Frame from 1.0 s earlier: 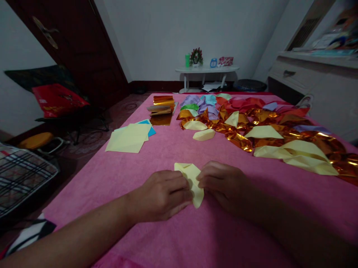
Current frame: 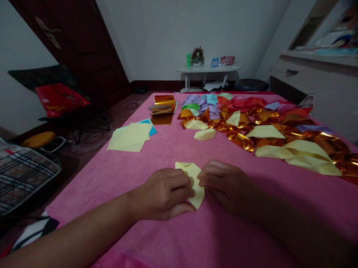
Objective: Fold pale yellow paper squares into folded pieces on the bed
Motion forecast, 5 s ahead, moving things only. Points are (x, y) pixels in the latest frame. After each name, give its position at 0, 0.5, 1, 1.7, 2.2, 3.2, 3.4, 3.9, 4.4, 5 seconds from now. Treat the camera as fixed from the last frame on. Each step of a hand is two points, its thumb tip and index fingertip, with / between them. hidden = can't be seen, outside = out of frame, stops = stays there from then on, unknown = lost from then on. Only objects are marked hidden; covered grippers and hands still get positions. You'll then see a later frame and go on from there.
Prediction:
pale yellow folded paper piece: (194, 184) (194, 183) (193, 182) (193, 178) (192, 179) (194, 176) (195, 177) (195, 177) (194, 177) (191, 180)
left hand: (195, 211)/(193, 197) (195, 208)/(192, 197) (193, 202)/(193, 195) (190, 193)/(188, 195) (189, 199)/(192, 200) (189, 192)/(186, 192) (192, 192)/(186, 193) (190, 191)/(185, 194) (191, 193)/(185, 195) (192, 190)/(194, 166)
right hand: (207, 184)/(200, 187) (208, 184)/(200, 188) (206, 184)/(200, 188) (203, 190)/(203, 192) (203, 196)/(200, 197) (207, 196)/(206, 202) (206, 197)/(206, 202) (207, 195)/(206, 201) (206, 196)/(206, 201) (201, 196)/(197, 197)

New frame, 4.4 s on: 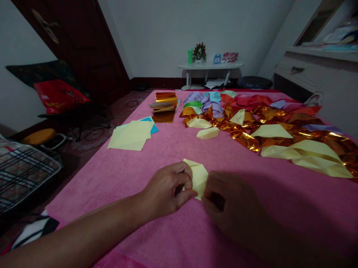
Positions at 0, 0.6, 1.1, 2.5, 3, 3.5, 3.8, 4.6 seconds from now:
pale yellow folded paper piece: (198, 178) (194, 181) (194, 179) (201, 165) (200, 163) (199, 162) (199, 163) (201, 153)
left hand: (195, 194)/(188, 196) (196, 192)/(198, 167) (176, 170)/(193, 170) (188, 173)/(193, 169) (190, 163)/(187, 168) (192, 164)/(186, 162) (199, 165)/(190, 160) (200, 147)/(201, 157)
right hand: (210, 197)/(210, 203) (205, 198)/(201, 198) (207, 198)/(203, 202) (221, 177)/(211, 174) (211, 163)/(214, 170) (210, 162)/(213, 163) (209, 159)/(211, 163) (206, 153)/(206, 153)

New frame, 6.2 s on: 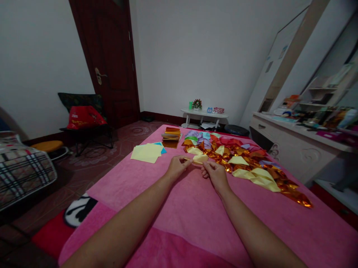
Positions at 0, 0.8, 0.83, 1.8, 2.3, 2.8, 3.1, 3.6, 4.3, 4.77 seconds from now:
pale yellow folded paper piece: (195, 163) (194, 163) (194, 163) (193, 163) (196, 165) (198, 163) (198, 164) (199, 165) (196, 166) (200, 169)
left hand: (194, 159)/(193, 162) (194, 161)/(194, 158) (194, 161)/(194, 158) (190, 163)/(194, 158) (191, 165)/(194, 161) (192, 163)/(193, 163) (192, 163)/(193, 164) (192, 162)/(192, 164) (190, 164)/(187, 167) (195, 167)/(190, 171)

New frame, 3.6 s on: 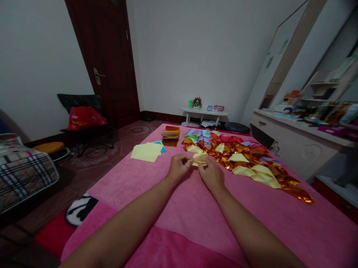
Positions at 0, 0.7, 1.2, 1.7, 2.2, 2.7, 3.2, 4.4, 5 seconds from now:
pale yellow folded paper piece: (197, 163) (195, 164) (198, 166) (196, 166) (200, 161) (282, 191) (293, 200) stops
pale yellow paper square: (147, 152) (147, 152) (147, 152) (147, 152) (147, 152) (147, 152) (147, 152) (189, 170) (211, 187)
left hand: (191, 160)/(192, 162) (190, 162)/(187, 166) (195, 165)/(190, 169) (192, 160)/(189, 169) (187, 152)/(188, 166) (191, 155)/(191, 168) (192, 160)/(190, 158) (195, 188)/(189, 185) (177, 162)/(180, 152)
right hand: (202, 164)/(201, 162) (203, 162)/(203, 166) (204, 161)/(204, 164) (203, 162)/(202, 167) (209, 162)/(207, 170) (299, 194)/(295, 196) (234, 173)/(231, 170) (201, 181)/(193, 175) (214, 185)/(209, 177)

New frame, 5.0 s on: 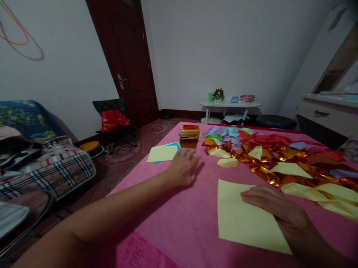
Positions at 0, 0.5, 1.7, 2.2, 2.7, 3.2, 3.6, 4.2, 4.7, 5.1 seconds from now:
pale yellow paper square: (249, 216) (243, 206) (244, 199) (229, 188) (226, 189) (226, 168) (229, 172) stops
stack of yellow and blue paper squares: (163, 153) (170, 145) (165, 152) stops
left hand: (197, 171)/(201, 158) (168, 151)/(166, 154) (226, 192)/(236, 187) (225, 201)/(227, 199) (221, 194)/(219, 184) (224, 170)/(220, 173) (221, 167)/(219, 174) (219, 167)/(216, 174) (218, 167)/(218, 168) (218, 167)/(217, 168)
right hand: (254, 213)/(246, 200) (249, 206)/(243, 202) (253, 202)/(243, 189) (250, 202)/(243, 202) (243, 191)/(247, 200) (240, 168)/(238, 172) (245, 169)/(239, 174) (248, 168)/(242, 167) (249, 168)/(246, 171) (249, 168)/(247, 172)

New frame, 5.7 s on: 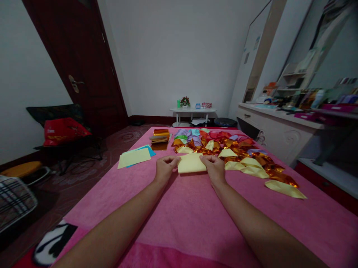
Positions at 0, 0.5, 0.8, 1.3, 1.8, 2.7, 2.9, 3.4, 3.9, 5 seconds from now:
pale yellow paper square: (192, 164) (192, 164) (192, 164) (191, 165) (191, 172) (194, 173) (192, 173) (192, 172) (196, 163) (192, 153)
left hand: (181, 158)/(180, 160) (180, 158)/(179, 160) (181, 158)/(179, 161) (180, 159)/(176, 160) (181, 168)/(183, 168) (193, 171)/(188, 169) (190, 176)/(185, 170) (192, 171)/(185, 165) (192, 169)/(190, 168) (191, 161)/(186, 168)
right hand: (202, 156)/(202, 160) (201, 156)/(202, 160) (201, 156)/(202, 161) (200, 158)/(203, 160) (200, 167)/(201, 165) (200, 167)/(199, 167) (201, 167)/(199, 167) (199, 165)/(200, 163) (206, 155)/(210, 155) (216, 151)/(212, 162)

